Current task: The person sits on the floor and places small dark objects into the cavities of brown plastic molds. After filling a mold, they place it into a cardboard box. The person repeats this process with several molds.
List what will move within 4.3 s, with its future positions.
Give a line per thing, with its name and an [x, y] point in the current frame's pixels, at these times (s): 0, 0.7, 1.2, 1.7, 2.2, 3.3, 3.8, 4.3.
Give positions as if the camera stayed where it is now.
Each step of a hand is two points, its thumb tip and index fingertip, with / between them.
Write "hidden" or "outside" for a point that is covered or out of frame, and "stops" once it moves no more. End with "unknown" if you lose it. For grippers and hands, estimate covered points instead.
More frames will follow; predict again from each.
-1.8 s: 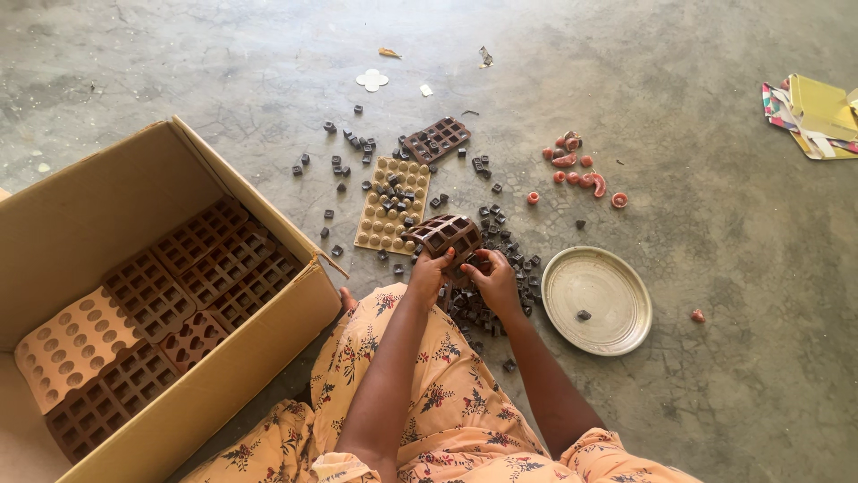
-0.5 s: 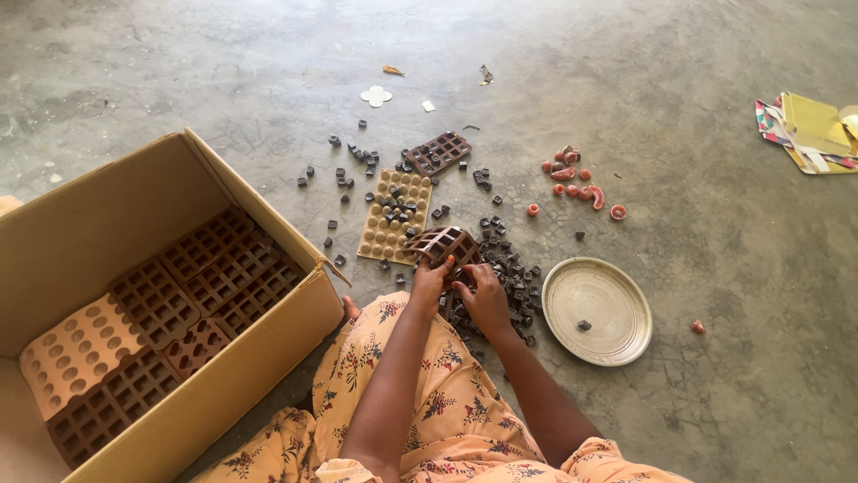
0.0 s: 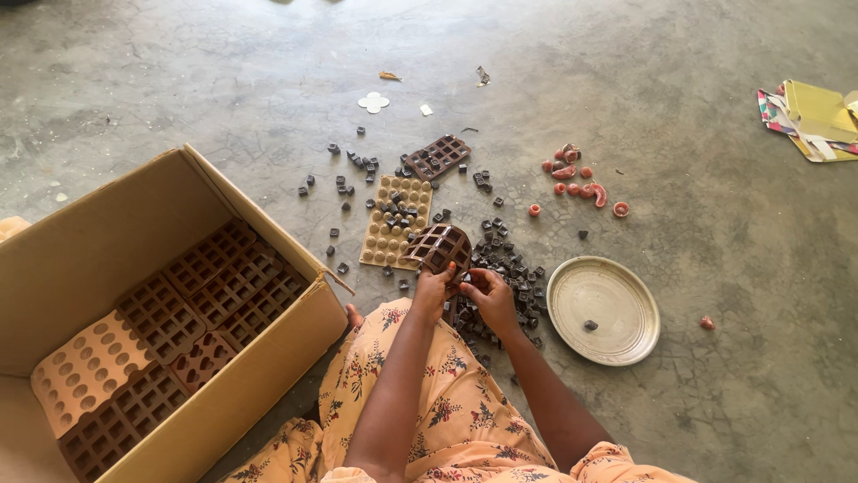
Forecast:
brown square-cavity mold: [441, 251] [449, 263] [273, 223] outside [129, 317] [125, 335] [110, 339] [115, 335]
left hand: [453, 264]/[450, 256] [451, 269]/[446, 264] [306, 255]/[284, 221] [3, 323]/[0, 322] [115, 322]/[84, 335] [110, 361]/[89, 346] [140, 332]/[123, 327] [118, 337]/[124, 319]
right hand: [465, 284]/[468, 274] [497, 271]/[518, 258] [420, 228]/[432, 207] [216, 308]/[237, 300] [223, 320]/[241, 306] [209, 324]/[223, 308] stops

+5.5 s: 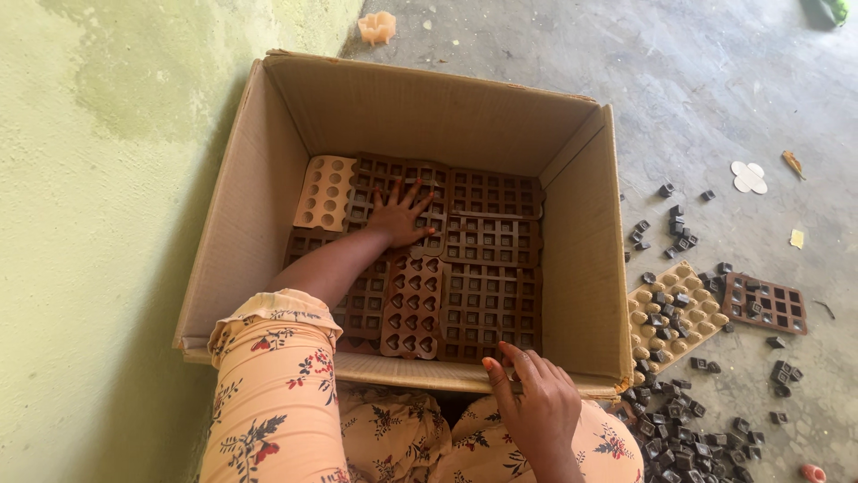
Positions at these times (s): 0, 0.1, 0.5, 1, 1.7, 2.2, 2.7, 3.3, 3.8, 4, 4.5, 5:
brown square-cavity mold: [764, 303] [764, 303] [764, 303] [764, 303] [764, 303] [764, 303] [764, 303] [764, 352] [738, 475] outside outside outside
left hand: [435, 230]/[431, 194] [435, 231]/[432, 194] [437, 231]/[435, 194] [454, 143]/[444, 122] [617, 446]/[618, 417] outside [672, 448]/[671, 443] [674, 440]/[674, 437] [657, 432]/[658, 429] [661, 441]/[662, 435] outside [690, 475]/[689, 473]
right hand: [489, 359]/[505, 349] [489, 358]/[505, 348] [493, 356]/[507, 347] [513, 334]/[516, 334] outside outside [737, 334]/[727, 333] [746, 358]/[739, 362] [767, 473]/[759, 472] outside outside outside

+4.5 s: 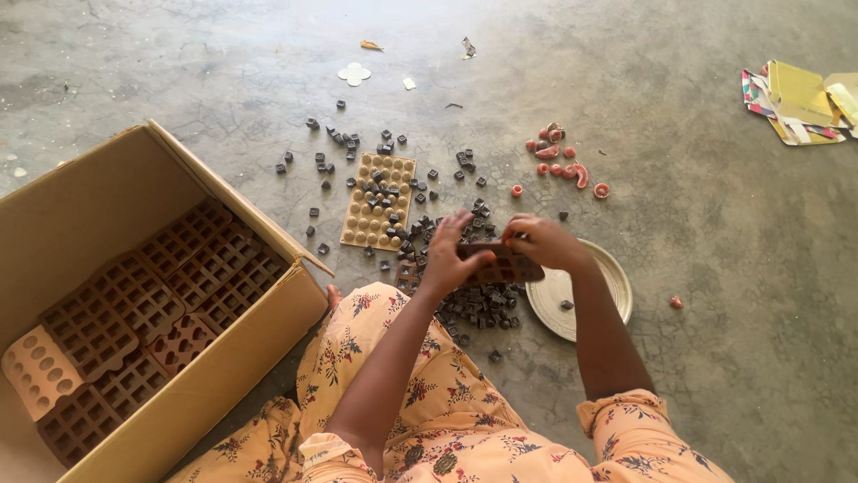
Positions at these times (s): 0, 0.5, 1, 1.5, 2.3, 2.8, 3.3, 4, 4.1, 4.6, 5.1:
brown square-cavity mold: [500, 263] [459, 264] [446, 263] [450, 255] [452, 253] [449, 258] [449, 273] [457, 274] [454, 275] [456, 275] [453, 266]
left hand: [491, 257]/[467, 220] [443, 247]/[450, 246] [434, 245]/[440, 249] [438, 244]/[444, 246] [431, 244]/[441, 245] [426, 242]/[437, 244] [432, 242]/[444, 243] [423, 244]/[433, 239] [426, 243]/[436, 239] [431, 241]/[444, 244] [420, 240]/[435, 235]
right hand: [509, 244]/[505, 242] [466, 249]/[469, 239] [444, 260]/[449, 247] [446, 256]/[457, 243] [457, 252]/[460, 243] [453, 256]/[464, 237] [459, 254]/[461, 238] [483, 244]/[483, 237] [469, 251]/[474, 238] [469, 253]/[472, 240] [490, 238]/[494, 223]

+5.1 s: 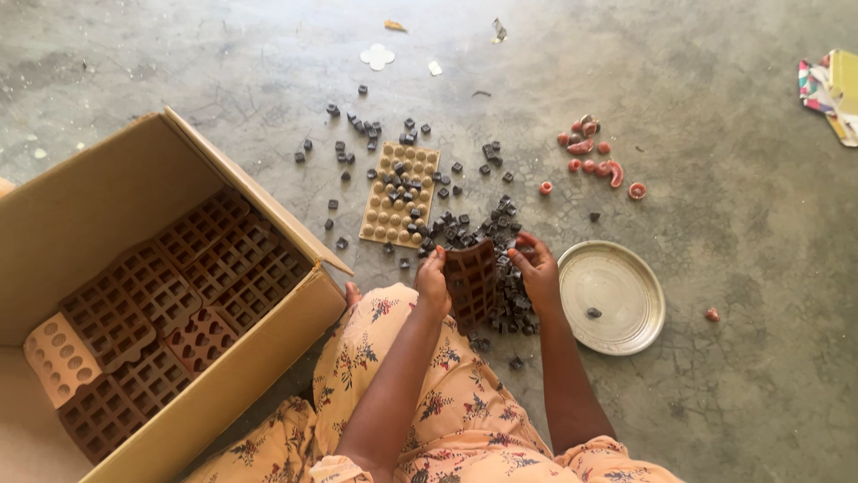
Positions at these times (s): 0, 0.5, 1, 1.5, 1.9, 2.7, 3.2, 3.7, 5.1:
brown square-cavity mold: [471, 279] [471, 265] [462, 252] [462, 250] [458, 259] [455, 253] [452, 248] [450, 246] [456, 257]
left hand: [437, 249]/[453, 244] [435, 244]/[450, 245] [456, 257]/[460, 252] [450, 254]/[454, 249] [435, 252]/[440, 246] [431, 248]/[439, 245] [426, 246]/[441, 246] [424, 249]/[446, 243] [435, 248]/[454, 240]
right hand: [511, 252]/[516, 236] [489, 267]/[493, 248] [473, 271]/[484, 255] [462, 275]/[471, 258] [496, 261]/[511, 243] [452, 293]/[452, 261] [455, 285]/[470, 266] [474, 268]/[476, 259] [475, 265]/[490, 248]

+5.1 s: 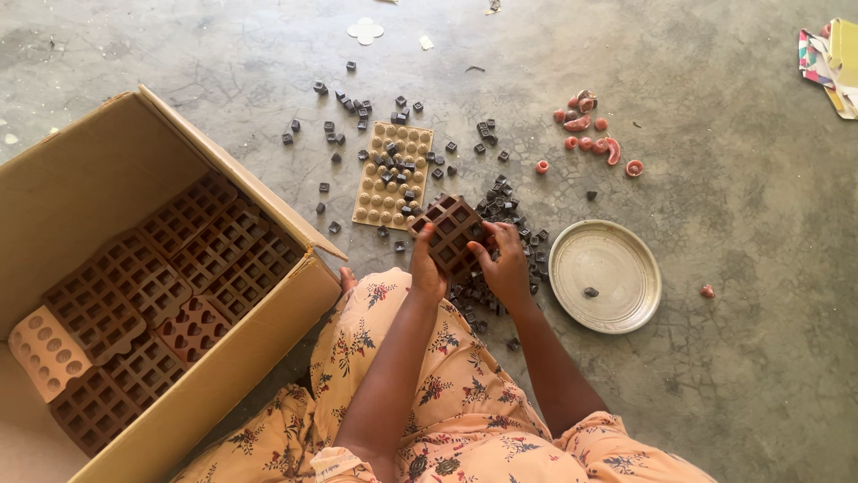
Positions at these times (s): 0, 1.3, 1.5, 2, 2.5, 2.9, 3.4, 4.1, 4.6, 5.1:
brown square-cavity mold: [450, 235] [458, 234] [482, 236] [463, 230] [459, 218] [457, 222] [448, 227] [464, 234] [367, 318] [97, 417]
left hand: [429, 226]/[448, 218] [443, 223]/[455, 219] [463, 232]/[469, 231] [456, 232]/[449, 224] [455, 233]/[450, 223] [460, 235]/[457, 227] [459, 238]/[454, 229] [461, 248]/[449, 224] [370, 361]/[342, 306] [111, 403]/[89, 366]
right hand: [469, 243]/[484, 225] [493, 242]/[489, 235] [501, 228]/[496, 227] [460, 261]/[476, 245] [463, 251]/[478, 242] [480, 248]/[481, 243] [504, 237]/[498, 239] [513, 232]/[518, 224] [384, 300]/[371, 281] [152, 368]/[130, 332]

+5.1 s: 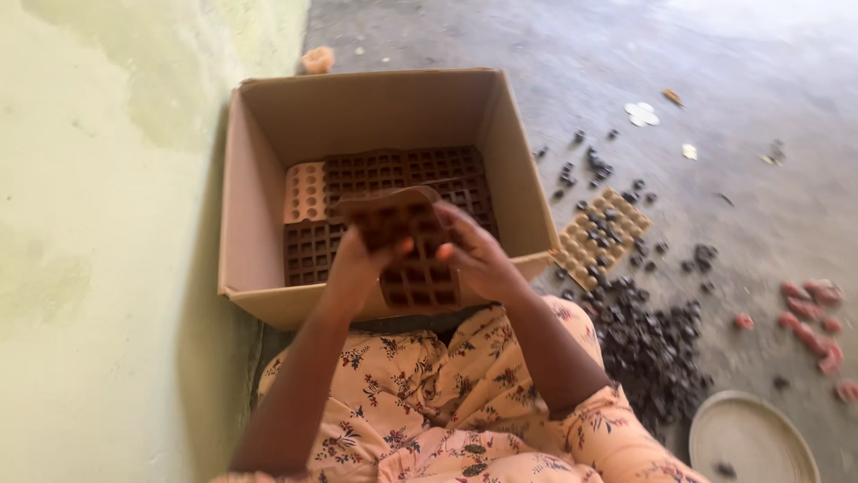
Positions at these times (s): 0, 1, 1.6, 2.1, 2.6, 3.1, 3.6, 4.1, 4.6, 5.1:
brown square-cavity mold: [406, 247] [313, 185] [304, 184] [304, 186] [307, 188] [305, 186] [305, 186] [305, 186] hidden hidden
round metal plate: [753, 448] [753, 448] [753, 448] [753, 448] [753, 448] [753, 448] [753, 448] [753, 448] [750, 439] [745, 430]
left hand: [415, 245]/[400, 212] [312, 186]/[298, 167] [326, 226]/[316, 183] [327, 222]/[312, 182] [333, 225]/[314, 184] [360, 135]/[341, 108] [535, 239]/[501, 193] [549, 246]/[508, 215] [539, 246]/[501, 226] [529, 249]/[494, 229]
right hand: [447, 240]/[438, 207] [454, 225]/[466, 202] [445, 227]/[459, 205] [444, 226]/[456, 203] [447, 226]/[460, 204] [445, 202]/[453, 190] [596, 170]/[575, 183] [629, 284]/[625, 290] outside [748, 466]/[749, 464]

